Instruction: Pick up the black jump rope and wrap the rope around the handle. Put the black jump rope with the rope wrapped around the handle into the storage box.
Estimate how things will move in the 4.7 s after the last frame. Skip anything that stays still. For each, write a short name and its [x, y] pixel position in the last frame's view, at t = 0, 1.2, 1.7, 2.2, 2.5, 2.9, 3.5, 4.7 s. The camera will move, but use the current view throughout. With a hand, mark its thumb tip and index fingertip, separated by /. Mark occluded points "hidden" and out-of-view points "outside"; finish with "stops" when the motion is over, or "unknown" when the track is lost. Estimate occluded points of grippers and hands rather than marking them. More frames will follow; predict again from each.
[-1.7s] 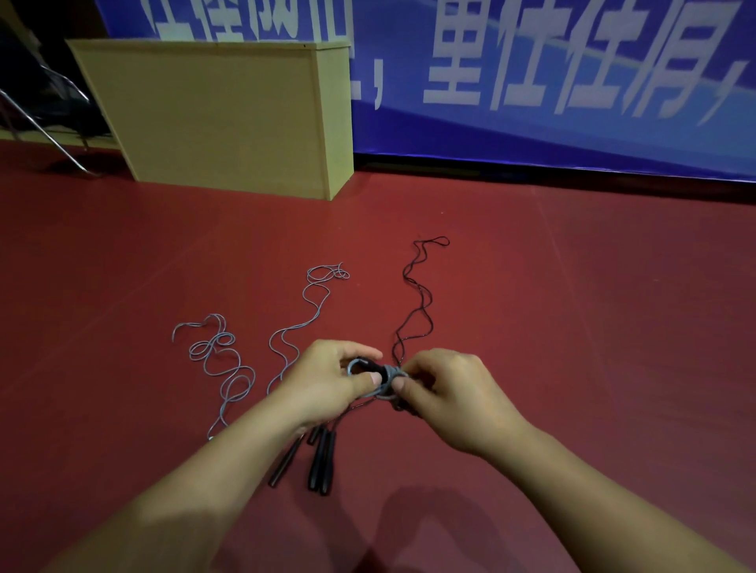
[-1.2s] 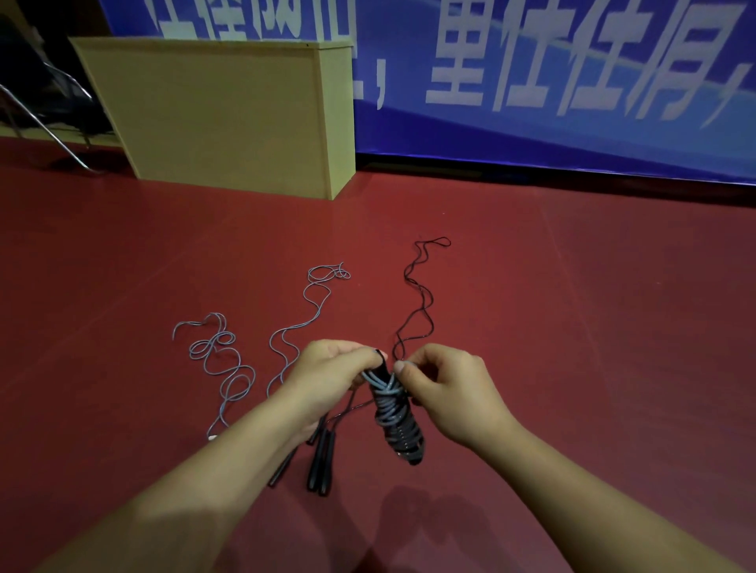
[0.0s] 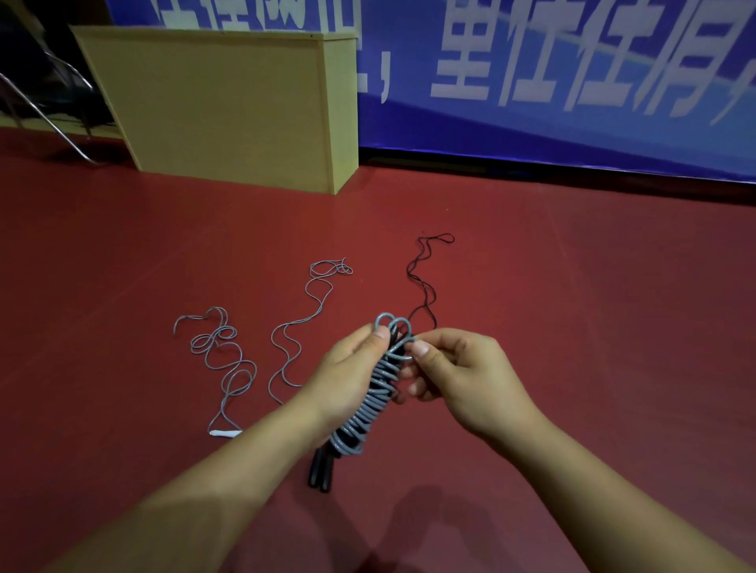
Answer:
gray-corded jump rope with black handles: [371, 396] [384, 407] [393, 401] [372, 410] [363, 379] [285, 371] outside outside
left hand: [389, 325]/[410, 345] [404, 337]/[393, 370] [412, 337]/[422, 358] [407, 330]/[401, 369] [389, 351]/[351, 375] [309, 368]/[271, 374] [127, 522]/[166, 535] outside
right hand: [416, 346]/[402, 355] [419, 333]/[422, 340] [424, 335]/[424, 349] [410, 337]/[402, 354] [389, 335]/[388, 354] [330, 351]/[322, 361] [186, 516]/[186, 529] [187, 533]/[192, 541]

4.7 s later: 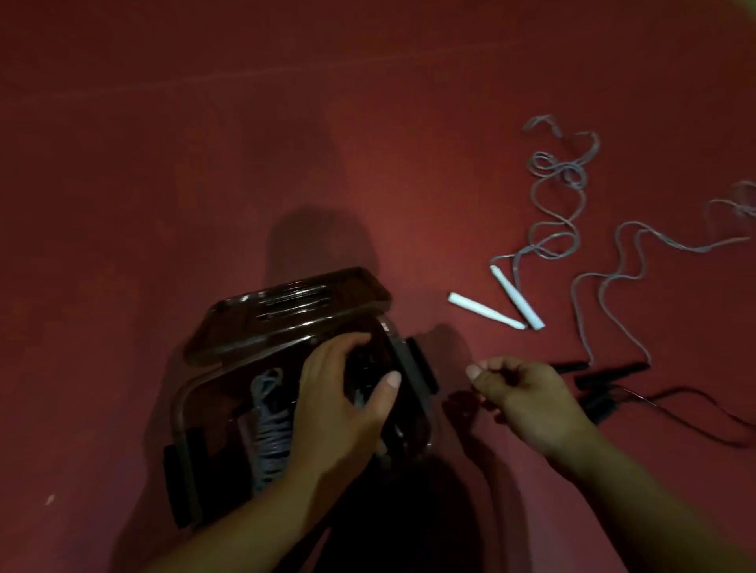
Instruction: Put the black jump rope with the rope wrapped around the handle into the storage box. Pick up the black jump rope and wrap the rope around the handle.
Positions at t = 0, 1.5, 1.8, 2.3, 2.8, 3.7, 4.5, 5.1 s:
all-black jump rope: [599, 406] outside hidden hidden hidden hidden hidden hidden
left hand: [398, 375]/[374, 336] outside unknown
right hand: [469, 370]/[469, 385] outside unknown

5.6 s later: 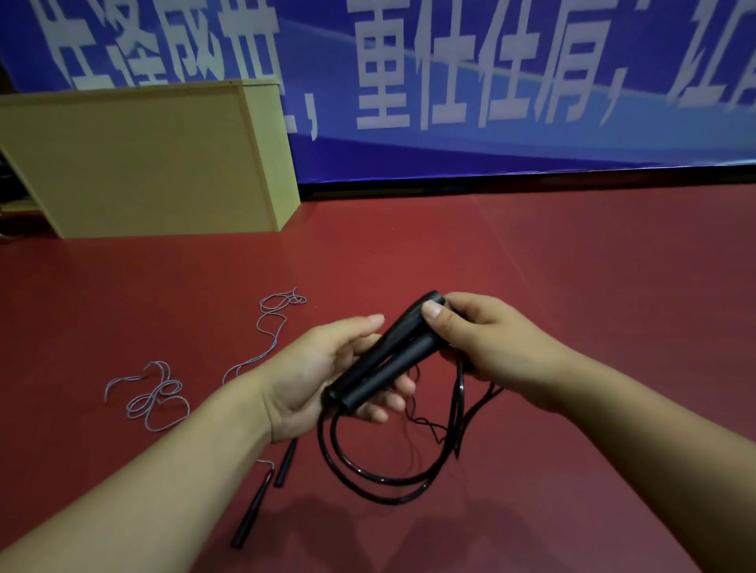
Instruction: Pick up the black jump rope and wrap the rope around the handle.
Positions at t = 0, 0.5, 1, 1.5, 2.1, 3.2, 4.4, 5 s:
all-black jump rope: [387, 354] [389, 360] [360, 383] [366, 388] [384, 402] [349, 313] [334, 326] [329, 356]
left hand: [389, 321]/[421, 363] [409, 373]/[407, 385] [363, 399]/[352, 410] [374, 399]/[377, 407] [403, 388]/[401, 431] [363, 308]/[359, 331] [351, 335]/[320, 362] [334, 369]/[321, 381]
right hand: [423, 301]/[426, 331] [424, 315]/[426, 342] [480, 361]/[477, 357] [472, 326]/[477, 342] [464, 309]/[467, 326] [420, 355]/[421, 347] [447, 359]/[457, 357] [433, 343]/[460, 357]

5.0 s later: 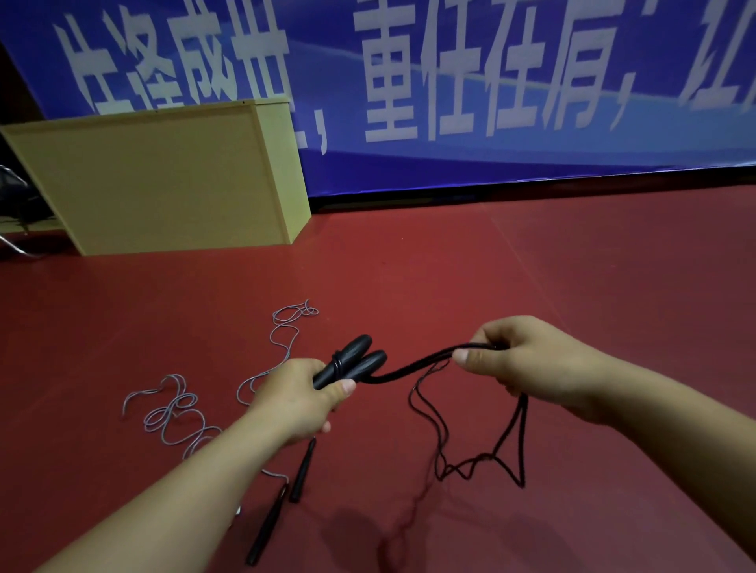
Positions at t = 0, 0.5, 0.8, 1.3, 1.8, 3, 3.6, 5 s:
all-black jump rope: [344, 369] [385, 403] [413, 422] [437, 435] [447, 408] [390, 337] [404, 360] [369, 343]
left hand: [349, 381]/[336, 394] [386, 421]/[367, 421] [416, 436]/[410, 438] [442, 454]/[436, 457] [448, 430]/[461, 426] [392, 355]/[392, 361] [408, 381]/[396, 385] [374, 345]/[380, 370]
right hand: [449, 355]/[478, 369] [448, 339]/[460, 344] [455, 330]/[477, 339] [461, 322]/[476, 337] [459, 364]/[466, 366] [415, 353]/[437, 378] [422, 340]/[458, 387] [433, 384]/[438, 389]

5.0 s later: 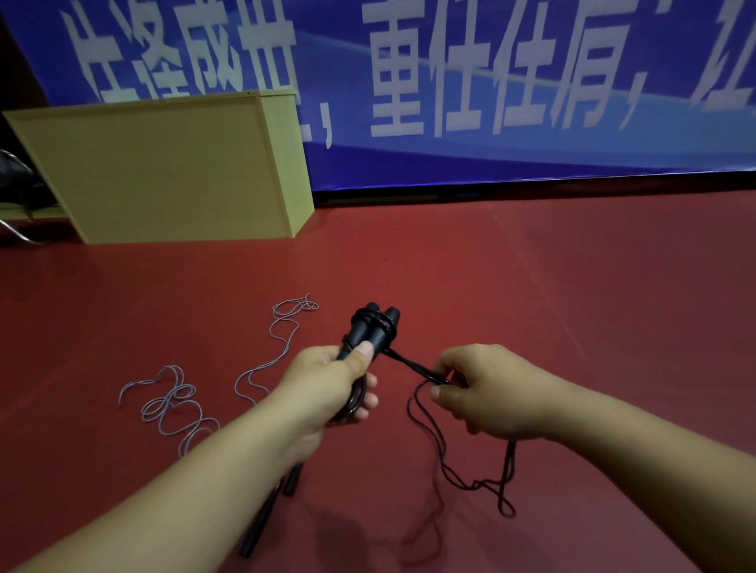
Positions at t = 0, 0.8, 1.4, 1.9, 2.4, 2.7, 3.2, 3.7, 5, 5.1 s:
all-black jump rope: [365, 340] [362, 350] [406, 429] [443, 468] [400, 335] [378, 332] [354, 330] [351, 370] [449, 335] [429, 317]
left hand: [371, 342]/[376, 367] [364, 364]/[351, 376] [405, 439]/[395, 444] [429, 479]/[425, 488] [395, 362]/[414, 351] [378, 345]/[390, 365] [350, 345]/[353, 352] [348, 384]/[339, 383] [438, 367]/[423, 344] [420, 345]/[400, 330]
right hand: [429, 384]/[434, 389] [410, 369]/[463, 390] [421, 377]/[433, 373] [419, 398]/[435, 394] [420, 348]/[425, 367] [423, 357]/[420, 382] [416, 374]/[416, 398] [405, 385]/[403, 401] [449, 354]/[441, 361] [435, 338]/[434, 366]

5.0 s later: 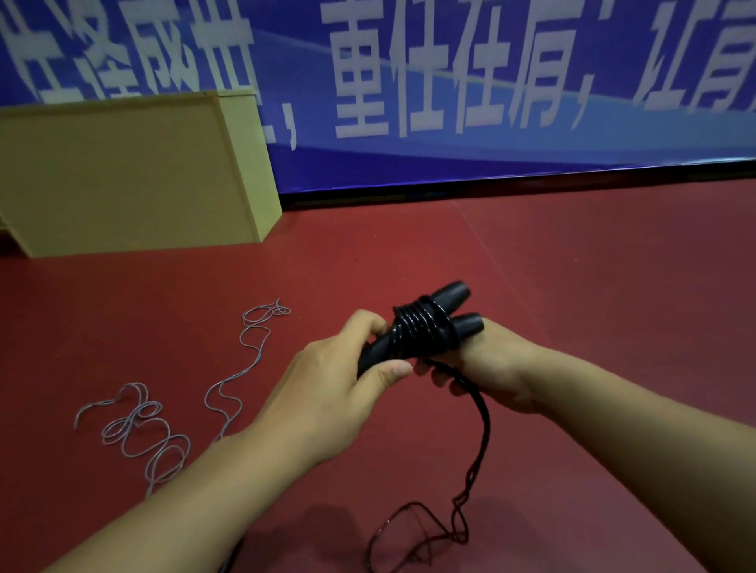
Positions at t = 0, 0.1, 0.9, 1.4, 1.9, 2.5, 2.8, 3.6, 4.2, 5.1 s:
all-black jump rope: [416, 332] [395, 315] [334, 322] [371, 383] [390, 451] [412, 454] [409, 347] [325, 289] [307, 316] [410, 437]
left hand: [406, 364]/[390, 343] [387, 343]/[367, 330] [330, 338]/[320, 326] [362, 398]/[366, 376] [378, 459]/[375, 451] [381, 467]/[384, 467] [391, 385]/[414, 368] [322, 299]/[325, 330] [308, 329]/[295, 344] [398, 455]/[384, 432]
right hand: [418, 351]/[410, 358] [403, 335]/[403, 363] [379, 379]/[376, 388] [389, 374]/[401, 394] [395, 403]/[397, 392] [395, 393]/[403, 386] [415, 350]/[416, 341] [376, 374]/[368, 354] [381, 373]/[393, 381] [421, 340]/[414, 359]

